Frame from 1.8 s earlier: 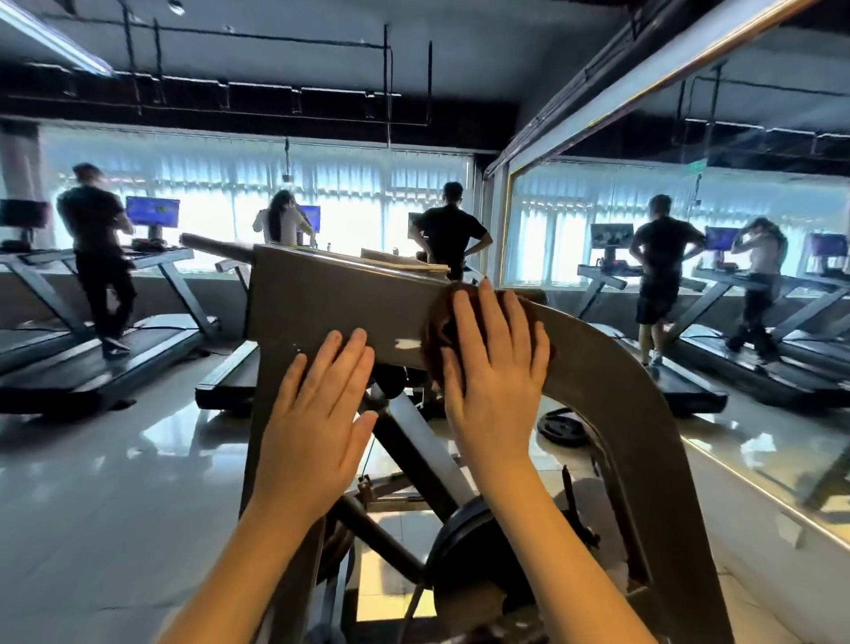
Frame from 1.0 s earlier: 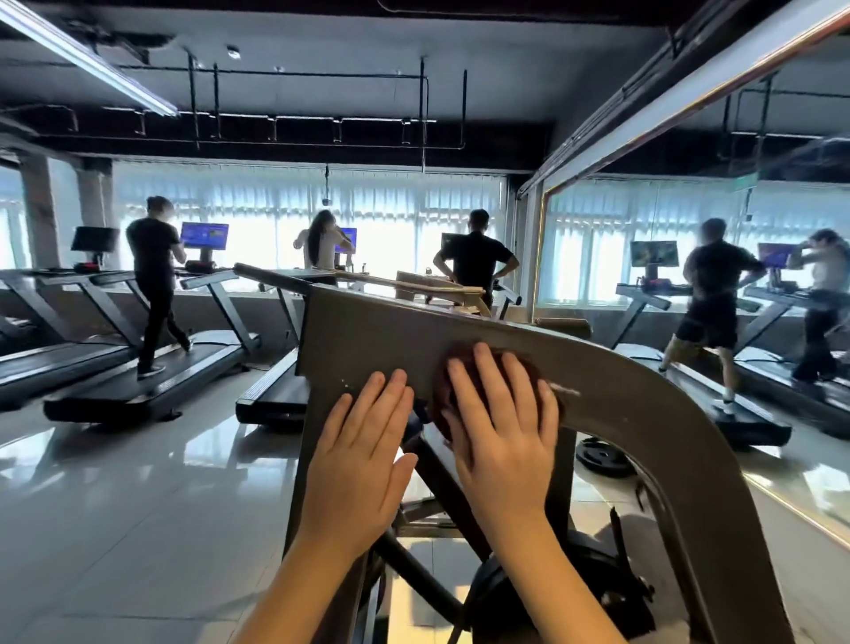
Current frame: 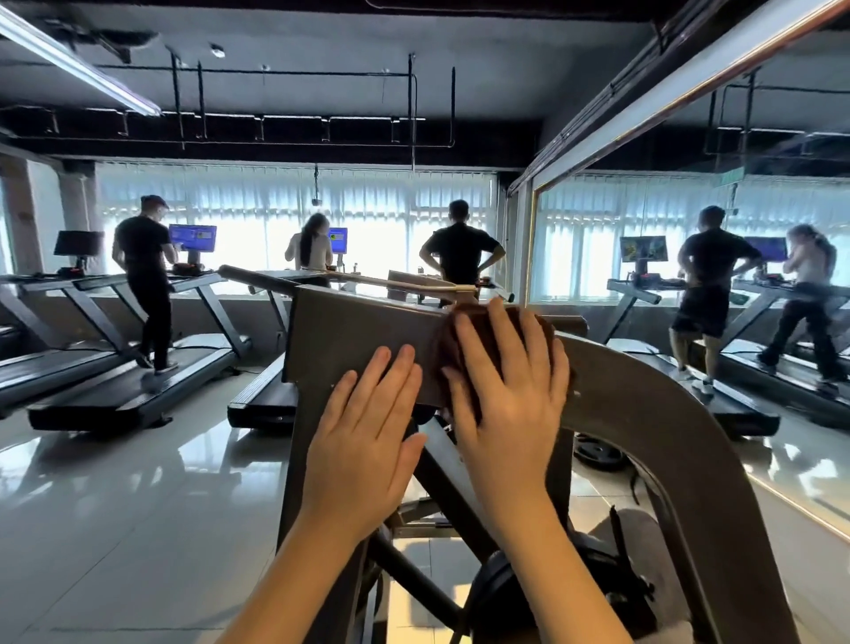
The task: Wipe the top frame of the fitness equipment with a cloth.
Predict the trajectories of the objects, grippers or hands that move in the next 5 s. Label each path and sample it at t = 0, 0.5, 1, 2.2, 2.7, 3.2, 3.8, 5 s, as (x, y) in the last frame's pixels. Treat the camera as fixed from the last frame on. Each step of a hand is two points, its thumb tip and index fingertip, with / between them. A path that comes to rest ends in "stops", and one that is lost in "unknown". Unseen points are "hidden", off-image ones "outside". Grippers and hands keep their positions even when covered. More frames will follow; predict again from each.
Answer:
dark brown cloth: (494, 352) (599, 381) (628, 401) (538, 365) (494, 392) (543, 351) (492, 365) (473, 370)
left hand: (419, 415)/(411, 355) (419, 414)/(408, 355) (433, 416)/(412, 354) (435, 427)/(424, 362) (435, 427)/(427, 364) (427, 434)/(425, 372) (413, 431)/(414, 374) (414, 430)/(413, 373)
right hand: (462, 355)/(472, 311) (574, 379)/(597, 338) (607, 399)/(642, 366) (529, 364)/(572, 325) (481, 395)/(499, 347) (529, 354)/(564, 307) (471, 362)/(489, 315) (449, 376)/(478, 311)

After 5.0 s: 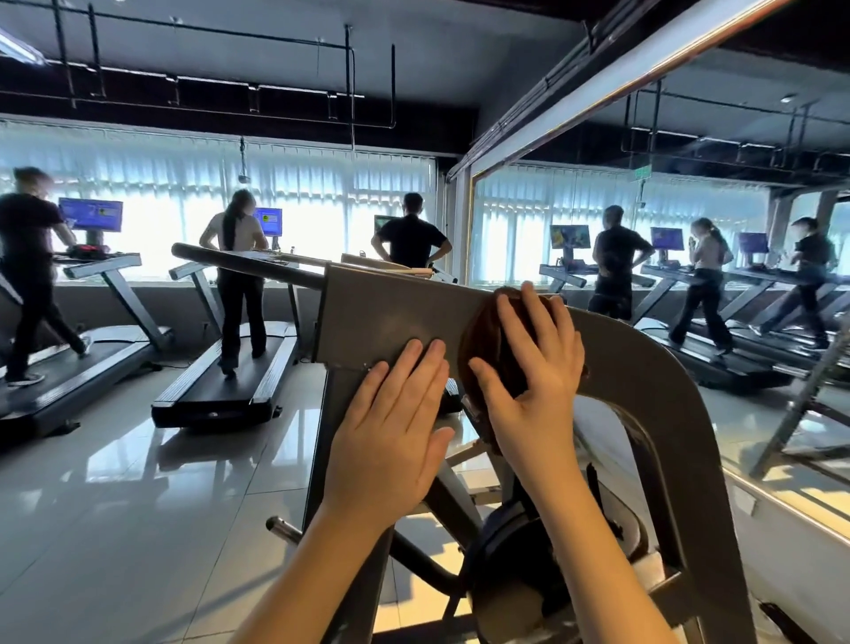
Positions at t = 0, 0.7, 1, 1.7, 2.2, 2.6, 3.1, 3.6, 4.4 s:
dark brown cloth: (502, 345) (502, 349) (512, 350) (500, 356) (489, 377) (495, 366) (496, 369) (435, 382) (364, 450)
left hand: (446, 407)/(437, 352) (446, 410)/(435, 355) (446, 408)/(437, 355) (444, 406)/(439, 353) (430, 402)/(425, 352) (433, 402)/(427, 353) (432, 403)/(426, 352) (364, 444)/(364, 382) (316, 522)/(325, 459)
right hand: (477, 353)/(507, 289) (478, 351)/(522, 303) (489, 358)/(523, 329) (474, 378)/(500, 327) (470, 382)/(476, 365) (485, 370)/(485, 347) (476, 363)/(480, 348) (413, 389)/(420, 336) (347, 460)/(353, 408)

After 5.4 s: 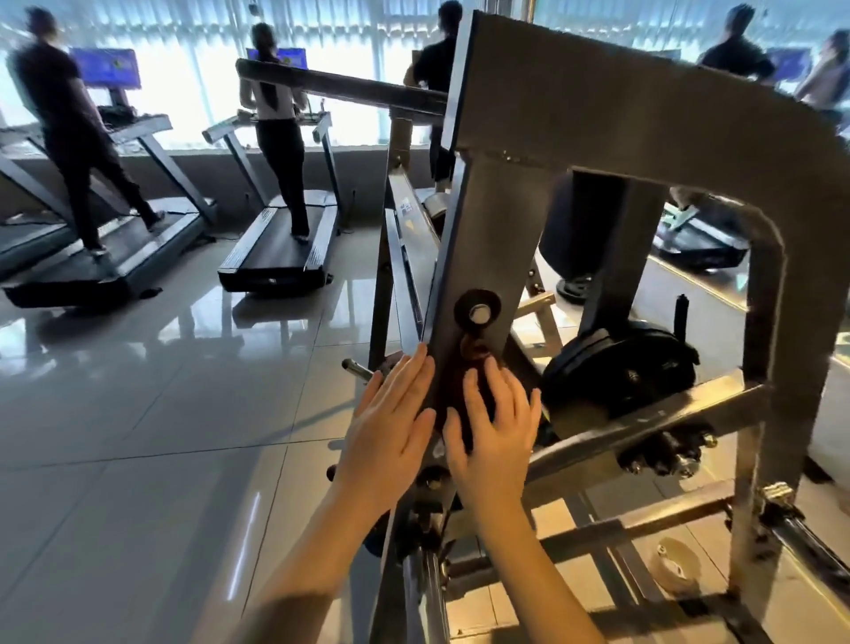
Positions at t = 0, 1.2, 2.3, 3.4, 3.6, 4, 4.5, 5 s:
dark brown cloth: (475, 385) (444, 441) (468, 451) (448, 470) (437, 468) (438, 461) (457, 449) (444, 435)
left hand: (431, 408)/(428, 355) (408, 428)/(422, 378) (401, 426)/(425, 383) (407, 427)/(428, 384) (407, 430)/(426, 385) (406, 428)/(424, 386) stops
right hand: (456, 404)/(472, 372) (433, 442)/(462, 420) (484, 442)/(488, 434) (454, 463)/(453, 452) (435, 461)/(435, 454) (433, 461)/(431, 449) (457, 443)/(460, 423) (441, 428)/(459, 408)

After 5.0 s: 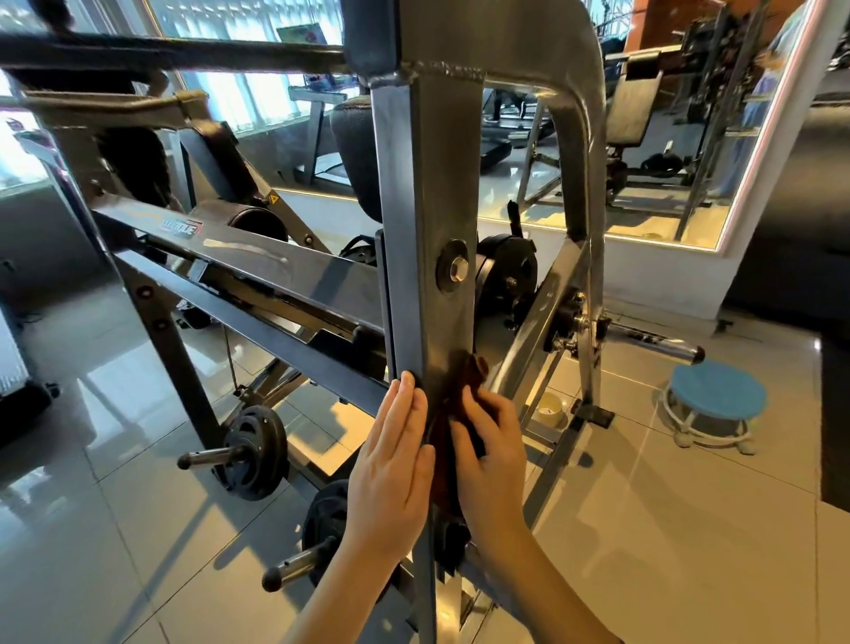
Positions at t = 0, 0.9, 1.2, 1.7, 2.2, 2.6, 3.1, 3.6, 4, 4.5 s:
dark brown cloth: (462, 420) (470, 421) (462, 417) (462, 455) (467, 461) (478, 433) (462, 474) (488, 509) (487, 560) (524, 589)
left hand: (427, 435)/(415, 385) (423, 437)/(412, 382) (423, 436)/(411, 384) (424, 436)/(412, 385) (428, 440)/(409, 387) (426, 439)/(410, 386) (426, 450)/(410, 395) (428, 487)/(417, 431) (453, 536)/(454, 491) (440, 543)/(456, 492)
right hand: (455, 416)/(455, 386) (459, 417)/(456, 403) (454, 407)/(449, 389) (455, 442)/(451, 432) (461, 442)/(458, 435) (476, 413)/(473, 408) (453, 460)/(451, 446) (487, 483)/(487, 466) (480, 556)/(483, 529) (511, 603)/(517, 573)

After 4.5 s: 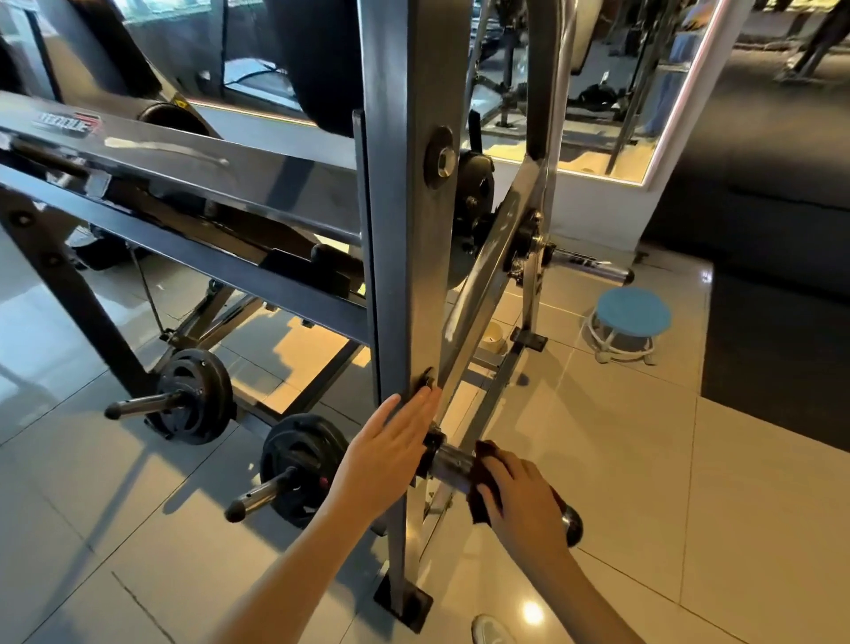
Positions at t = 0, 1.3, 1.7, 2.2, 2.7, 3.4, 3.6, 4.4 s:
dark brown cloth: (489, 481) (499, 490) (508, 497) (526, 505) (522, 506) (531, 512) (517, 503) (519, 501)
left hand: (413, 451)/(427, 404) (430, 479)/(453, 439) (421, 495)/(446, 447) (408, 516)/(438, 465) (415, 509)/(438, 456) (432, 484)/(454, 440) stops
right hand: (478, 493)/(482, 469) (477, 503)/(483, 474) (486, 512)/(486, 483) (505, 512)/(507, 487) (511, 465)/(511, 471) (512, 533)/(509, 497) (489, 514)/(489, 481) (487, 512)/(487, 488)

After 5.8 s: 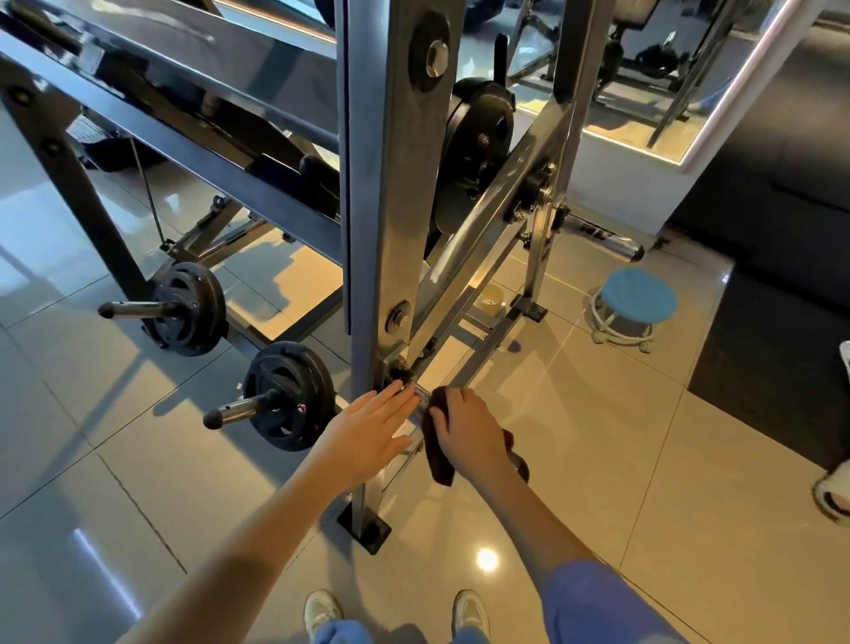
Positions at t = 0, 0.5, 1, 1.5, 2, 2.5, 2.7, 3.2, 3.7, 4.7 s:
dark brown cloth: (452, 438) (455, 443) (479, 460) (485, 453) (443, 283) (432, 298) (451, 260) (441, 261) (464, 255) (493, 205)
left hand: (413, 434)/(418, 388) (407, 431)/(415, 388) (427, 420)/(414, 386) (441, 400)/(423, 373) (436, 346)/(416, 308) (433, 335)/(415, 318) (433, 338)/(414, 316) (441, 338)/(411, 308) (463, 306)/(437, 284) (461, 300)/(441, 276)
right hand: (433, 404)/(442, 391) (440, 424)/(442, 398) (465, 442)/(465, 409) (466, 426)/(461, 406) (443, 289)/(436, 273) (433, 303)/(425, 295) (454, 267)/(446, 258) (445, 279)/(437, 264) (467, 254)/(455, 242) (497, 199)/(484, 198)

